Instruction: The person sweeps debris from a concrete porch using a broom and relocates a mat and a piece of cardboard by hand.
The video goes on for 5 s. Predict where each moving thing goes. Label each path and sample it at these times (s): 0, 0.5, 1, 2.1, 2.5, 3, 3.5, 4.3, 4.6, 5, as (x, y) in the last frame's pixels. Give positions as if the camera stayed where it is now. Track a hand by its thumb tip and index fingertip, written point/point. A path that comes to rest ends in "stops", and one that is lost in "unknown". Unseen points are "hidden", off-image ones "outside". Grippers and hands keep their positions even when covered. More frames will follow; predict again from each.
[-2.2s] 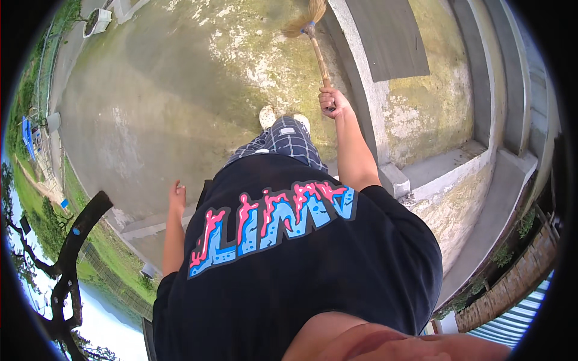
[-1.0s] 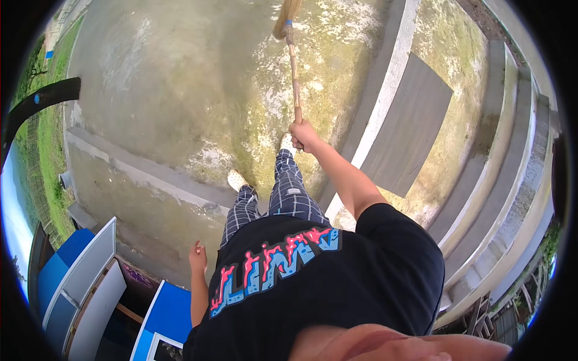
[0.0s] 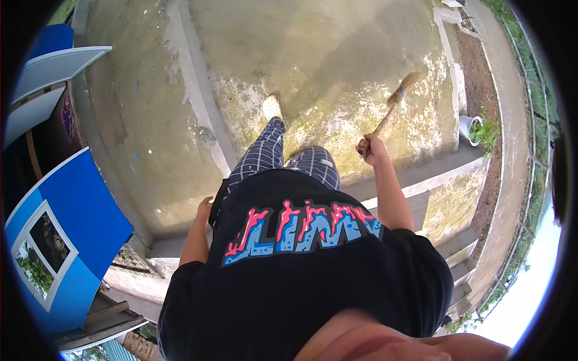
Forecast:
straw broom with wooden handle: (391, 108) (238, 67) (353, 35) outside outside outside outside hidden hidden hidden
left hand: (216, 203)/(214, 197) (196, 183)/(195, 177) (189, 178)/(191, 173) (220, 62)/(220, 63) (226, 12)/(225, 15) outside outside outside outside unknown
right hand: (365, 138)/(366, 140) (256, 71)/(257, 74) (327, 62)/(327, 60) outside outside outside outside unknown

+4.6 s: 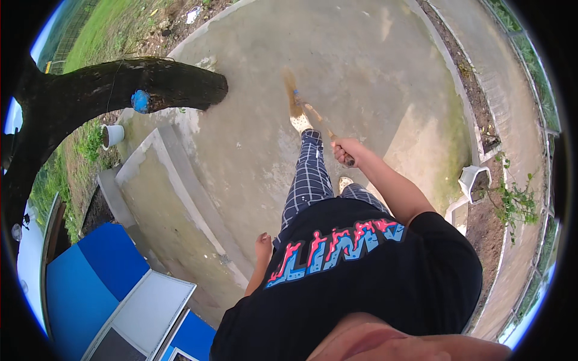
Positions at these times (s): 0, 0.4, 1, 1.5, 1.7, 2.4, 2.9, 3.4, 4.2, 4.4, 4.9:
straw broom with wooden handle: (312, 110) (266, 77) (397, 30) (405, 14) (472, 72) (427, 73) (500, 151) (419, 202) (454, 249) (423, 255) (461, 265)
left hand: (268, 236)/(267, 234) (230, 152)/(228, 147) (261, 174)/(258, 175) (284, 87)/(276, 85) (269, 90)/(263, 89) (341, 9)/(337, 9) (407, 46)/(404, 42) (471, 80)/(466, 75) (511, 138)/(509, 135) (512, 176)/(510, 174) (503, 236)/(501, 235)
right hand: (332, 144)/(339, 145) (269, 85)/(270, 86) (387, 60)/(387, 61) (412, 30)/(415, 33) (463, 75)/(464, 75) (424, 82)/(426, 84) (483, 157)/(480, 158) (420, 193)/(420, 197) (448, 245)/(448, 243) (425, 249)/(425, 250) (459, 260)/(458, 261)

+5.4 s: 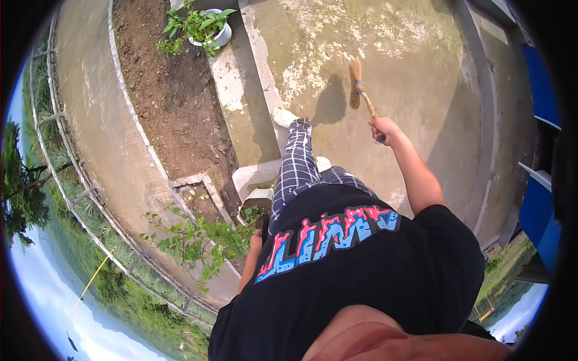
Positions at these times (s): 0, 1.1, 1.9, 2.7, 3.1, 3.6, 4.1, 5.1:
straw broom with wooden handle: (365, 97) outside (227, 32) (215, 88) (223, 72) (236, 151) (227, 153) (235, 64)
left hand: (262, 234)/(263, 230) (259, 188)/(260, 186) (261, 137)/(262, 136) (306, 150)/(305, 148) (295, 147)/(296, 134) (304, 139)/(304, 127) (307, 142)/(307, 131) (276, 169)/(284, 169)
right hand: (370, 124)/(372, 124) (312, 10)/(312, 10) (265, 13)/(262, 17) (234, 70)/(235, 71) (245, 75)/(244, 74) (259, 128)/(258, 127) (250, 140)/(250, 137) (310, 33)/(308, 30)

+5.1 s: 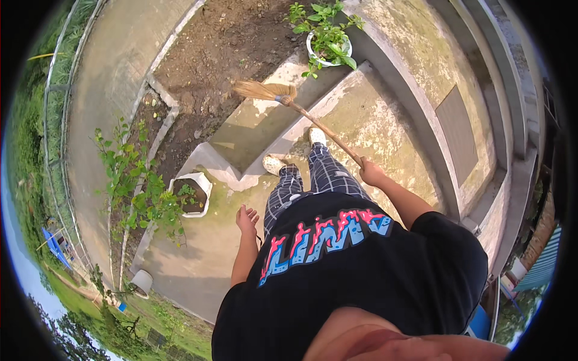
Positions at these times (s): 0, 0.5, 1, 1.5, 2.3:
straw broom with wooden handle: (303, 112) (406, 197) (440, 213) (477, 219) (501, 141)
left hand: (243, 205)/(245, 207) (258, 107)/(256, 108) (317, 60)/(312, 62) (464, 93)/(461, 90) (441, 142)/(437, 138)
right hand: (363, 170)/(364, 163) (392, 217)/(390, 216) (434, 219)/(434, 219) (470, 220)/(469, 220) (498, 165)/(498, 164)

